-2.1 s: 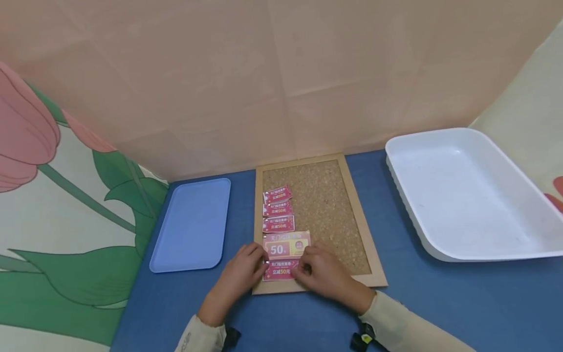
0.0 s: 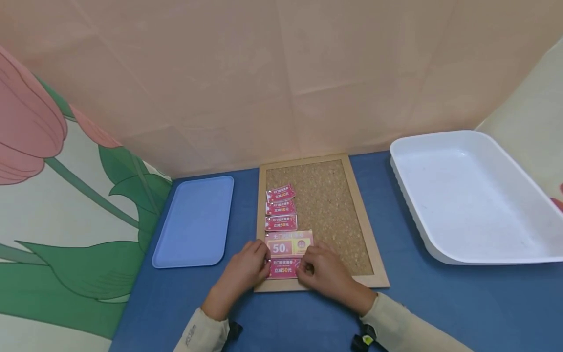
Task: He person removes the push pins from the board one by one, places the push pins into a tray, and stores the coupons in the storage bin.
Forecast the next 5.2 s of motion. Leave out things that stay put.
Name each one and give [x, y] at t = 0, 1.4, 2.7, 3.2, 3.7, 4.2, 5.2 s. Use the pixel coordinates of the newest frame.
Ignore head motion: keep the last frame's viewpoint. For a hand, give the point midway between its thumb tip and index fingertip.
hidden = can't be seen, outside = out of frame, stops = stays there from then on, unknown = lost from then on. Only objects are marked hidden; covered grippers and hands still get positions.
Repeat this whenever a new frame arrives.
small dark pink coupon: [284, 269] [284, 269] [283, 268] [283, 268] [281, 273] [280, 274] [304, 254]
small dark push pin: [268, 262] [269, 261] [268, 257] [268, 258] [267, 260] [266, 259] [261, 251]
left hand: [278, 261] [278, 261] [277, 258] [277, 259] [277, 260] [277, 260] [268, 251]
right hand: [311, 273] [310, 274] [311, 272] [311, 272] [310, 272] [308, 272] [332, 256]

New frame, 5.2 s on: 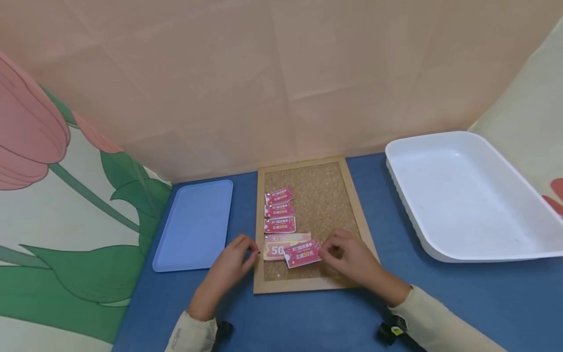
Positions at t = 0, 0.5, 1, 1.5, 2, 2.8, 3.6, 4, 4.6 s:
small dark pink coupon: [303, 254] [310, 248] [331, 235] [369, 215] [385, 209] [427, 201] [444, 202] [448, 202] [452, 204]
small dark push pin: [260, 252] [257, 252] [247, 248] [238, 247] [231, 243] [219, 240] [213, 241] stops
left hand: [267, 252] [265, 251] [256, 249] [246, 248] [239, 243] [225, 241] [219, 242] [218, 242] [215, 243]
right hand: [331, 255] [339, 250] [362, 238] [402, 223] [420, 218] [468, 213] [486, 214] [491, 215] [495, 218]

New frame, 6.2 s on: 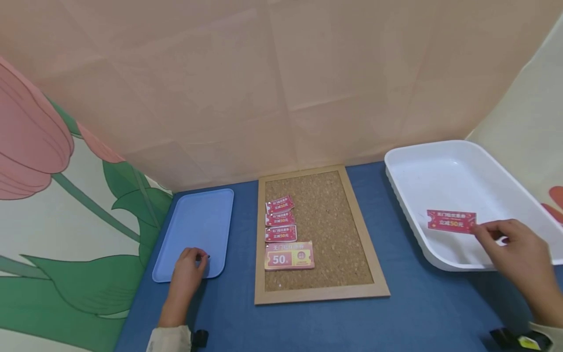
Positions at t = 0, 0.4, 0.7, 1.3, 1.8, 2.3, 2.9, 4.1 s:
small dark pink coupon: [451, 222] [452, 233] [448, 248] stops
left hand: [215, 257] [214, 257] [217, 252] [233, 241] [252, 231] [264, 230] [268, 233] [280, 238]
right hand: [486, 231] [490, 230] [490, 227] [468, 218] [435, 213] [401, 213] [354, 223] [327, 229]

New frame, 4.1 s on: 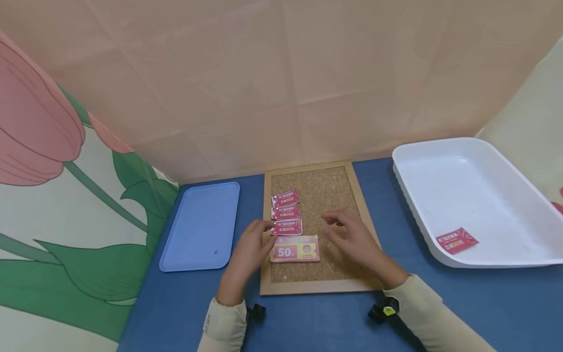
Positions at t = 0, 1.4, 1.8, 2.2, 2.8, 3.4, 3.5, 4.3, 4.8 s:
right hand: [333, 223] [322, 238] stops

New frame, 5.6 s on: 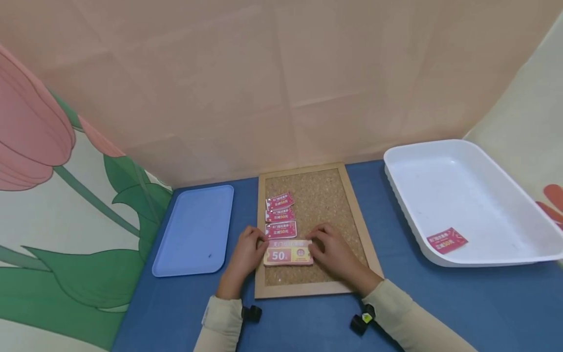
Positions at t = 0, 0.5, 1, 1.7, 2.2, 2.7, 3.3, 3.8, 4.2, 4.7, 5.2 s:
large pink and yellow coupon: [289, 253] [288, 254] [288, 255] [287, 257] [287, 257] [287, 257] [292, 256] [318, 249] [353, 239] [373, 233] [396, 228]
small push pin: [267, 242] [267, 243] [267, 243] [267, 244] [267, 244] [267, 244] [258, 245] [250, 245] [244, 245] [243, 245] [231, 245]
left hand: [278, 242] [278, 242] [278, 244] [278, 245] [278, 245] [278, 245] [268, 245] [260, 245] [254, 246] [252, 247] [241, 246]
right hand: [317, 244] [318, 245] [319, 245] [319, 247] [318, 247] [318, 246] [324, 244] [352, 237] [391, 228] [415, 224] [440, 222]

